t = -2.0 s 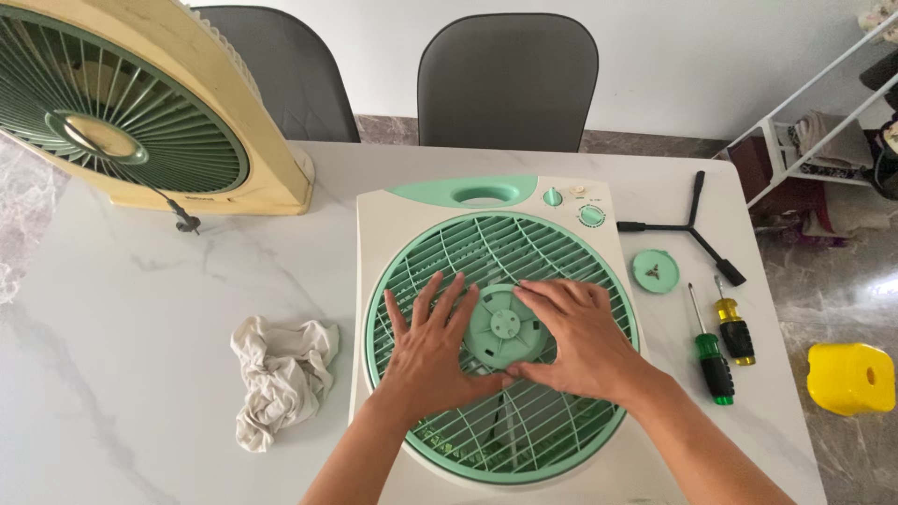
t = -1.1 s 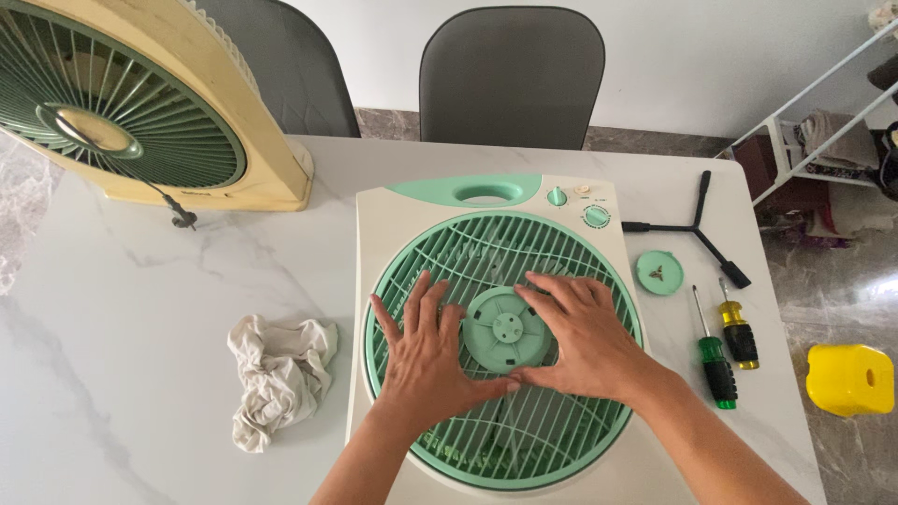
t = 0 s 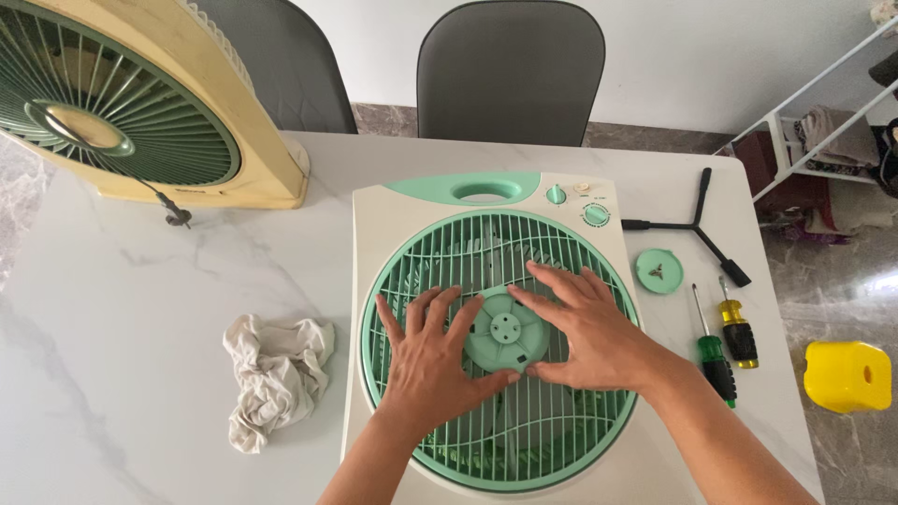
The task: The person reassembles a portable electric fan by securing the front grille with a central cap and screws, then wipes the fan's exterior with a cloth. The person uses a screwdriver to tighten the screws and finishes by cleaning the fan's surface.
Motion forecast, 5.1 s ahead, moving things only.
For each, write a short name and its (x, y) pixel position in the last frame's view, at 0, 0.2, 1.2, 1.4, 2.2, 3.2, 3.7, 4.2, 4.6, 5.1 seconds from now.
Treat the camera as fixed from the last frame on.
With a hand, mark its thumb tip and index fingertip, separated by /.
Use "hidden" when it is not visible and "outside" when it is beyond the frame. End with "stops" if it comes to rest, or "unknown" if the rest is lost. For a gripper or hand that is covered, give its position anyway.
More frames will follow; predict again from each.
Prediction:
left hand: (513, 386)/(479, 299) (515, 385)/(479, 301) (512, 382)/(479, 295) (532, 368)/(500, 278) (676, 309)/(679, 283) (536, 322)/(548, 299) (646, 315)/(658, 294) (674, 303)/(687, 283) (619, 288)/(634, 263) (527, 359)/(495, 282)
right hand: (535, 376)/(509, 288) (536, 374)/(510, 289) (529, 375)/(511, 286) (560, 337)/(556, 264) (665, 290)/(664, 284) (667, 280)/(671, 281) (659, 291)/(656, 284) (644, 295)/(643, 287) (683, 253)/(686, 251) (537, 303)/(533, 295)

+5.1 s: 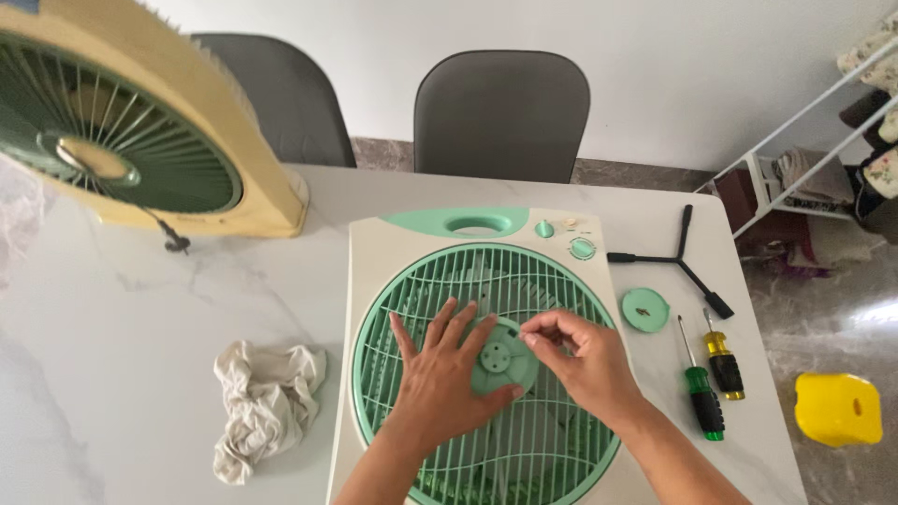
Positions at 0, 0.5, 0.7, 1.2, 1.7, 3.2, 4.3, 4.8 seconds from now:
green and black screwdriver: (699, 387) (699, 387) (699, 387) (699, 387) (699, 387) (699, 387) hidden (682, 398)
small metal screw: (521, 334) (498, 341) (495, 343) (493, 343) (494, 342) (497, 343) hidden hidden
left hand: (519, 396)/(489, 318) (522, 399)/(473, 311) (522, 395)/(473, 311) (522, 397)/(474, 313) (515, 393)/(475, 310) (526, 401)/(477, 315) (590, 413)/(567, 331) (709, 472)/(706, 411)
right hand: (529, 340)/(525, 331) (506, 344)/(502, 334) (507, 349)/(499, 338) (509, 352)/(500, 339) (509, 354)/(497, 341) (502, 352)/(501, 341) (643, 359)/(636, 348) (683, 420)/(703, 405)

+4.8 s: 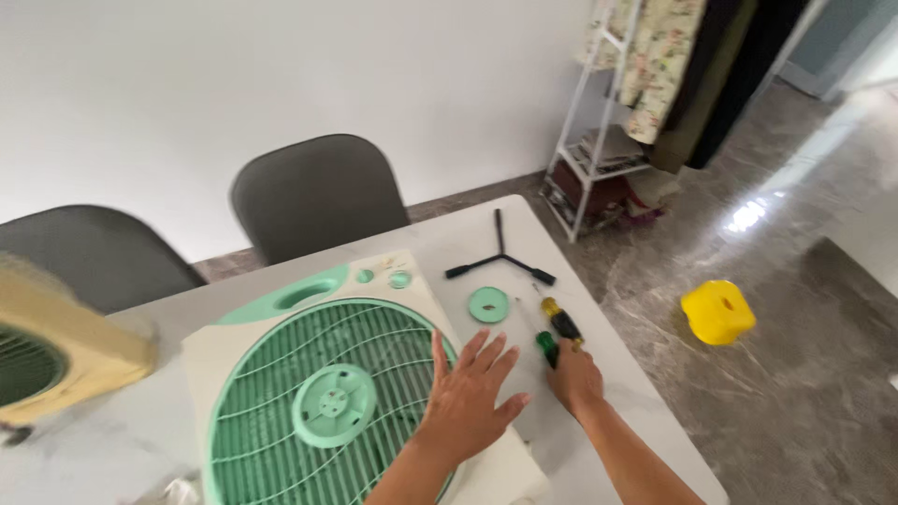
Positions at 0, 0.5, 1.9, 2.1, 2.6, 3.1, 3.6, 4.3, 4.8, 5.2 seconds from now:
green and black screwdriver: (550, 349) (492, 273) (247, 376) (240, 372) (197, 381) (186, 381) (218, 364) (221, 366) (185, 375) (221, 364)
left hand: (524, 399)/(512, 352) (364, 415)/(330, 362) (357, 420)/(325, 373) stops
right hand: (552, 367)/(563, 347) (509, 289)/(529, 262) (284, 373)/(282, 332) (279, 370)/(278, 330) (250, 355)/(215, 310) (236, 346)/(198, 305) (254, 344)/(230, 299) (241, 349)/(247, 303) (222, 352)/(211, 303) (241, 342)/(241, 298)

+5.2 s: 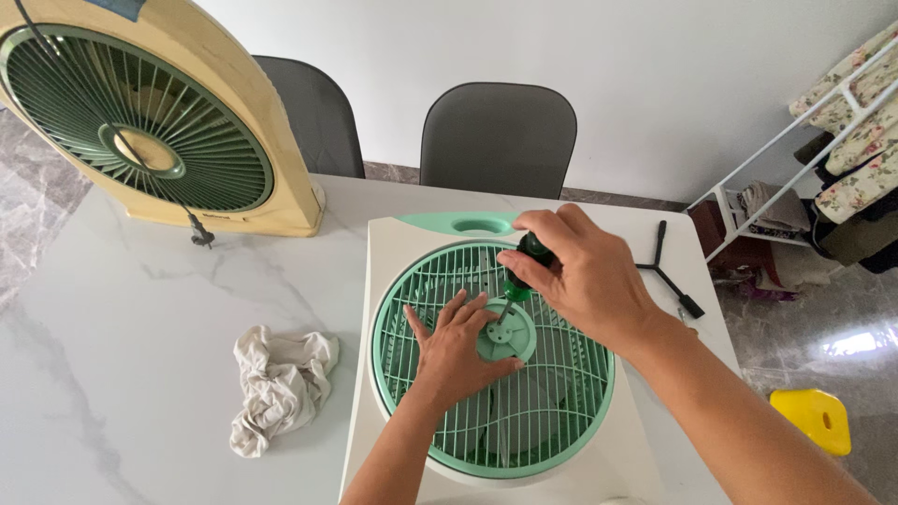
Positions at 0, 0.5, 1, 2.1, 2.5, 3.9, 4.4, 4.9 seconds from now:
green and black screwdriver: (522, 274) (518, 272) (521, 273) (560, 258) (586, 276) (652, 315) (632, 320) (646, 309)
left hand: (518, 373)/(494, 322) (519, 373)/(494, 320) (519, 373)/(494, 320) (520, 387)/(494, 319) (513, 385)/(497, 323) (634, 339)/(634, 325) (636, 330)/(635, 319) (592, 307)/(597, 296)
right hand: (506, 261)/(518, 222) (510, 265)/(517, 228) (501, 262)/(532, 238) (544, 241)/(583, 211) (577, 258)/(606, 239) (638, 324)/(657, 314) (629, 330)/(641, 319) (629, 315)/(656, 303)

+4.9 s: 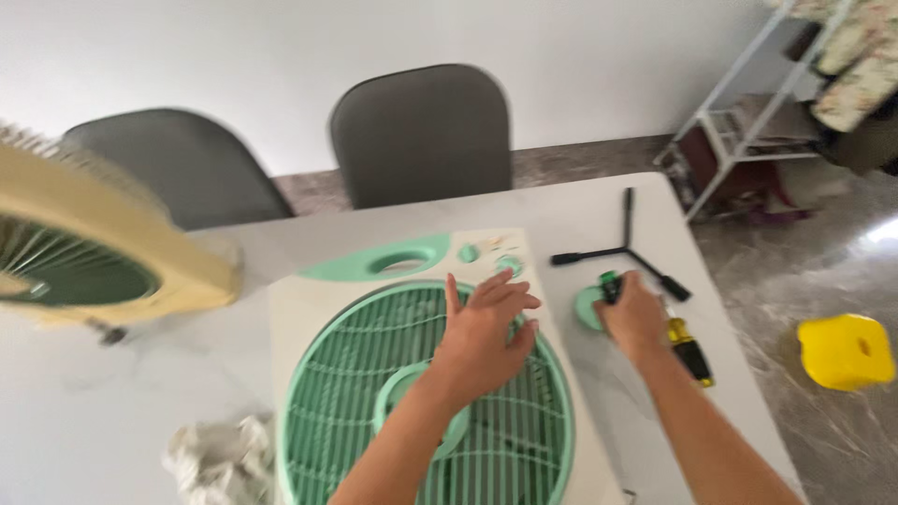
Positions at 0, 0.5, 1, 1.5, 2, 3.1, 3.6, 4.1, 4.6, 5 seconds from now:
green and black screwdriver: (613, 292) (499, 346) (445, 372) (438, 372) (476, 352) (493, 391) (515, 388) (529, 391) (530, 388) (516, 386)
small metal screw: hidden hidden (419, 397) (417, 403) (411, 414) hidden hidden hidden hidden hidden
left hand: (527, 329)/(534, 313) (409, 416)/(416, 383) (388, 425)/(406, 396) (406, 423)/(408, 403) (415, 428)/(407, 420) (408, 440)/(414, 439) (402, 431)/(399, 426) (406, 424)/(402, 425) (414, 404)/(405, 400) (412, 408)/(409, 401)
right hand: (595, 302)/(623, 282) (467, 371)/(469, 338) (428, 404)/(429, 387) (429, 404)/(429, 382) (429, 359)/(450, 345) (457, 359)/(479, 352) (482, 354)/(501, 350) (499, 358)/(520, 351) (497, 354)/(518, 347) (485, 349)/(503, 341)

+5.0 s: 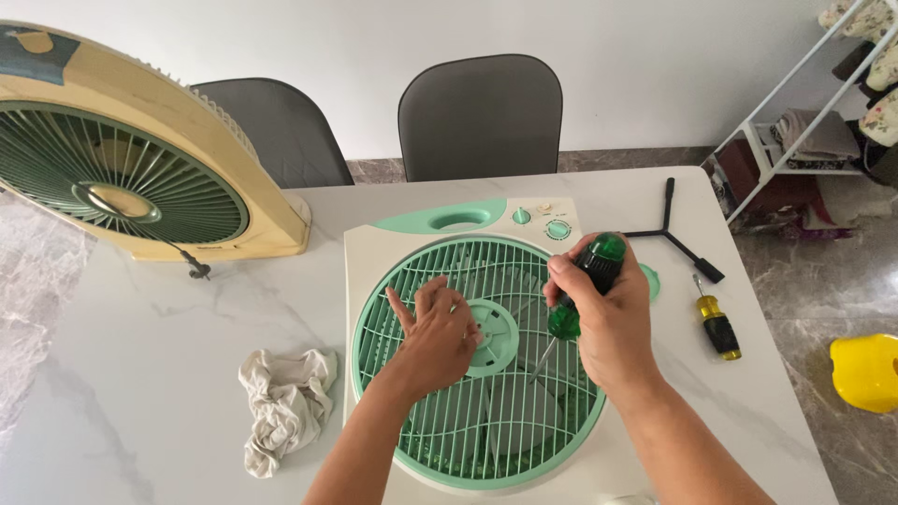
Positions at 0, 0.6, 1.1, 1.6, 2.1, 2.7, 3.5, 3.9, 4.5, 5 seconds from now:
green and black screwdriver: (579, 293) (531, 271) (507, 287) (486, 288) (486, 285) (484, 292) (469, 302) (463, 309) (465, 313) (475, 307)
left hand: (472, 341)/(469, 336) (472, 343)/(476, 317) (477, 340)/(477, 322) (477, 339)/(475, 326) (491, 323)/(474, 299) (504, 319)/(489, 291) (497, 324)/(474, 262) (498, 348)/(471, 271) (480, 349)/(473, 311) (479, 350)/(476, 317)
right hand: (556, 263)/(570, 259) (511, 264)/(544, 242) (485, 286)/(512, 266) (470, 306)/(482, 238) (473, 283)/(519, 248) (460, 293)/(505, 248) (450, 299)/(471, 266) (459, 317)/(450, 266) (452, 326)/(445, 277) (458, 299)/(462, 271)

